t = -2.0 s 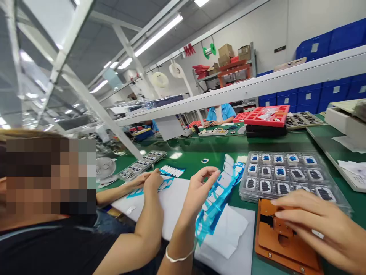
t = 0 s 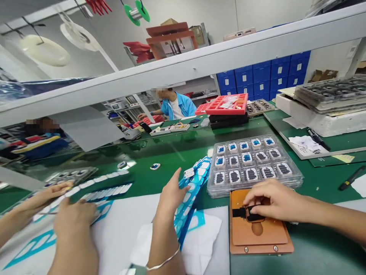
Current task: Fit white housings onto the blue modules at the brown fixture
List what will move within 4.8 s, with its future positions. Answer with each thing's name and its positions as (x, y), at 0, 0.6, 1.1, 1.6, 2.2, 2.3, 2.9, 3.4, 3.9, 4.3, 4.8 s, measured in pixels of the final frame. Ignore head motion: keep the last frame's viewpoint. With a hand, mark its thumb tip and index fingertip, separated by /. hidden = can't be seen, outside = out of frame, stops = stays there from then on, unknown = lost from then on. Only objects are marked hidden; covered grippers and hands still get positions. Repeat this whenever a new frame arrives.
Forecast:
blue film strip with white covers: (186, 195) (185, 186) stops
white housing with blue module: hidden hidden (259, 158) (249, 164) (244, 180) (245, 184) (248, 194) (249, 195) (254, 194) (255, 197) (254, 211)
left hand: (188, 184)/(179, 169) (254, 221)/(259, 213) (263, 240)/(264, 226) (245, 194)/(244, 180) (242, 191)/(242, 176) (242, 192)/(246, 182) (245, 204)/(247, 202) (249, 210)/(246, 203) (233, 204)/(235, 193) (220, 199)/(229, 187) (229, 199)/(236, 191)
right hand: (252, 211)/(243, 209) (253, 187)/(252, 192) (250, 164)/(247, 164) (248, 156)/(250, 157) (250, 178)/(251, 172) (252, 181)/(247, 173) (256, 193)/(238, 180) (259, 198)/(247, 184) (260, 187)/(250, 184) (255, 211)/(249, 192) (258, 221)/(251, 213)

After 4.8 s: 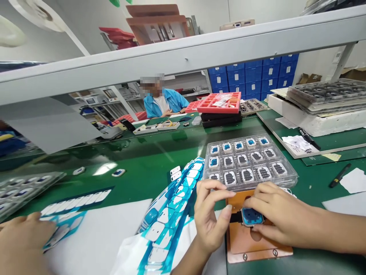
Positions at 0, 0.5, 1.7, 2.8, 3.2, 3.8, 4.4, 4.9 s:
thin white cover with black underside: hidden hidden hidden hidden (236, 196) (237, 205) (236, 202) hidden
white housing with blue module: (252, 215) (252, 215) hidden (244, 202) (238, 195) (239, 203) (238, 201) (238, 189)
left hand: (227, 207)/(234, 196) (234, 200)/(239, 201) (200, 193)/(222, 192) (234, 204)/(238, 187) (250, 217)/(229, 179) (258, 231)/(231, 187) (254, 221)/(234, 182) (247, 207)/(232, 173)
right hand: (256, 226)/(248, 217) (259, 227)/(246, 215) (224, 272)/(202, 209) (245, 217)/(242, 196) (240, 184)/(234, 189) (249, 192)/(239, 197) (247, 194)/(239, 197) (251, 187)/(255, 194)

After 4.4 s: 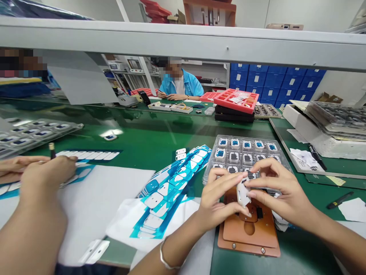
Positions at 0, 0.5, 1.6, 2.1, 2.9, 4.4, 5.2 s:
white housing with blue module: (244, 193) (244, 183) (244, 199) (246, 204) (252, 207) stops
left hand: (253, 216)/(246, 174) (248, 202)/(242, 167) (229, 212)/(251, 187) (232, 217)/(254, 189) (245, 223)/(259, 194) (235, 219)/(257, 194) (239, 226)/(257, 194)
right hand: (252, 190)/(245, 191) (260, 184)/(261, 191) (256, 194)/(251, 191) (257, 199)/(260, 203) (250, 204)/(269, 209) (253, 201)/(263, 206) (250, 207)/(269, 208)

